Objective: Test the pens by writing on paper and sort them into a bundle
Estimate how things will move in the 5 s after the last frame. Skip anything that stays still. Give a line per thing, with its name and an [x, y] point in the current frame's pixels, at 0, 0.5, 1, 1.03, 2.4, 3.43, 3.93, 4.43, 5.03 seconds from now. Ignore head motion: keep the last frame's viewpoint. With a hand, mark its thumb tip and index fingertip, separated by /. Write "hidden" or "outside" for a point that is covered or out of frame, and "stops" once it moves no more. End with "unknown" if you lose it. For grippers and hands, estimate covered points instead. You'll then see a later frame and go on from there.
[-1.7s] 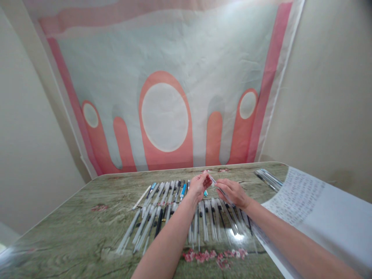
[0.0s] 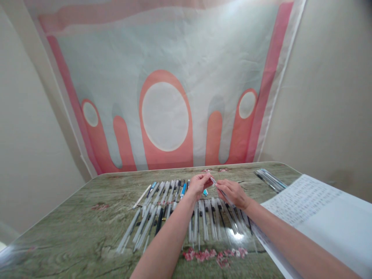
clear gel pen: [221, 190] [229, 181] [228, 179] [228, 179] [218, 188] [248, 175] [262, 177] hidden hidden
left hand: [210, 174]/[212, 178] [218, 182]/[217, 179] [214, 175]/[212, 171] [210, 172]/[208, 169] [205, 172]/[206, 173] outside/[295, 269] outside/[292, 268] outside/[297, 274] outside/[298, 278]
right hand: [219, 191]/[215, 188] [225, 181]/[223, 176] [227, 182]/[223, 174] [227, 183]/[223, 174] [221, 194]/[212, 187] [248, 178]/[246, 178] [261, 185]/[262, 186] [258, 185]/[260, 187] [250, 191]/[252, 194]

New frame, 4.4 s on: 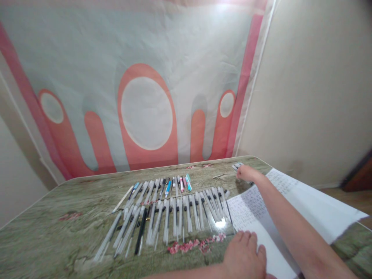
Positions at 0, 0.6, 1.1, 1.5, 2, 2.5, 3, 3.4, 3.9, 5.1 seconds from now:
clear gel pen with black end: hidden [224, 203] hidden hidden hidden [225, 204] [204, 175] [199, 174] [186, 174] [204, 179]
thin black ink refill: [229, 212] [229, 212] hidden hidden hidden hidden [218, 190] [216, 188] [215, 183] [222, 180]
left hand: outside/[263, 247] [276, 273]/[264, 250] [229, 203]/[227, 198] [230, 203]/[227, 195] [235, 203]/[229, 192] [232, 205]/[227, 192] [209, 179]/[210, 178] [208, 178]/[208, 178] [191, 172]/[191, 173] [208, 178]/[209, 179]
right hand: [236, 177]/[238, 179] [229, 184]/[230, 186] [229, 187]/[231, 189] [229, 187]/[228, 188] [229, 190]/[228, 191] [230, 188]/[229, 190] [228, 189]/[227, 191] [225, 196]/[225, 200] [226, 191]/[223, 192] [232, 185]/[228, 184]

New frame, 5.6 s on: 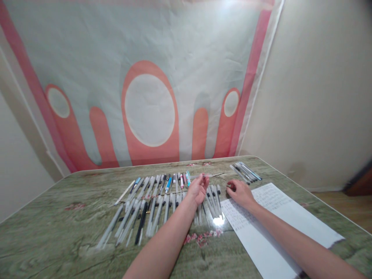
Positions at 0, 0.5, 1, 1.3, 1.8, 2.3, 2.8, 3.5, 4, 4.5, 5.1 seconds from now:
clear gel pen with black end: [202, 176] [203, 177] [205, 180] [207, 180] [208, 180] [209, 180] [209, 180] [209, 180] [211, 182] [210, 180] [214, 183]
left hand: [202, 175]/[203, 175] [205, 177]/[205, 177] [210, 179]/[210, 178] [211, 180]/[212, 179] [212, 180]/[213, 180] [212, 179]/[213, 180] [213, 180]/[214, 180] [214, 180]/[215, 181] [215, 182]/[217, 181] [214, 180]/[216, 181] [219, 183]/[221, 183]
right hand: [229, 188]/[229, 186] [229, 184]/[225, 182] [227, 186]/[225, 184] [227, 187]/[224, 185] [227, 187]/[225, 184] [226, 188]/[224, 185] [225, 188]/[224, 187] [226, 188]/[225, 190] [227, 188]/[227, 193] [227, 188]/[226, 189] [232, 188]/[233, 197]

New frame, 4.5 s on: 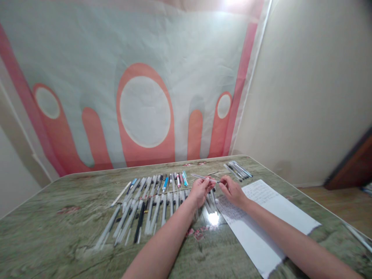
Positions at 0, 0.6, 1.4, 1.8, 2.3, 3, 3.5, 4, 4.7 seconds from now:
clear gel pen with black end: [206, 178] [210, 180] [253, 184] [273, 206] [276, 205] stops
left hand: [210, 178]/[211, 179] [214, 180]/[216, 180] [261, 259]/[256, 242] [264, 276]/[257, 246] [265, 278]/[258, 246] unknown
right hand: [221, 185]/[221, 186] [226, 185]/[227, 193] [253, 183]/[246, 185] [260, 206]/[260, 206] [265, 207]/[267, 211] stops

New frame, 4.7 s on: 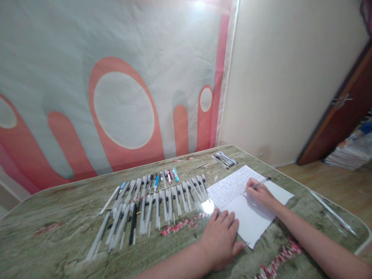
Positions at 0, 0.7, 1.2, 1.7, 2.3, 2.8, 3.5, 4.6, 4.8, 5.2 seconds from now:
clear gel pen with black end: [257, 185] [213, 172] [211, 176] [211, 177] [204, 183] [207, 180] [204, 188] [201, 187] [200, 188] [203, 180]
left hand: [249, 248]/[242, 222] [249, 251]/[241, 223] [207, 188]/[210, 188] [192, 179]/[193, 177] [196, 182]/[198, 181] [193, 180]/[195, 180] [188, 178]/[189, 178] [189, 180]/[189, 178] [190, 180]/[190, 178] [192, 180]/[194, 180]
right hand: [247, 188]/[250, 191] [209, 175]/[207, 171] [209, 177]/[207, 175] [209, 176]/[206, 174] [198, 180]/[196, 180] [200, 176]/[199, 174] [200, 187]/[196, 184] [200, 187]/[196, 185] [200, 187]/[195, 185] [197, 180]/[195, 174]

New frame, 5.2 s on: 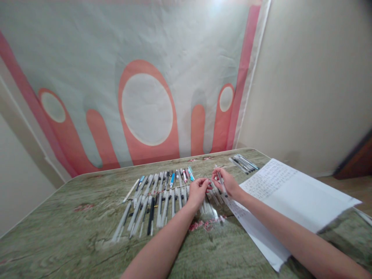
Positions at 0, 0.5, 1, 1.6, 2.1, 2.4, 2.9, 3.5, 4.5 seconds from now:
clear gel pen with black end: [221, 182] [220, 184] [221, 186] [224, 187] [230, 181] [230, 181] [230, 180] [231, 180] [238, 176]
left hand: [210, 181]/[211, 181] [211, 181]/[212, 182] [211, 179]/[213, 182] [210, 179]/[210, 182] [209, 178]/[209, 181] [209, 178]/[209, 181] [209, 178]/[209, 181] [210, 178]/[211, 181] [234, 204]/[236, 199]
right hand: [214, 180]/[213, 175] [215, 181]/[214, 179] [216, 183]/[214, 181] [218, 184]/[214, 179] [217, 178]/[217, 178] [218, 178]/[219, 180] [218, 178]/[219, 181] [217, 178]/[218, 181] [230, 181]/[232, 177]

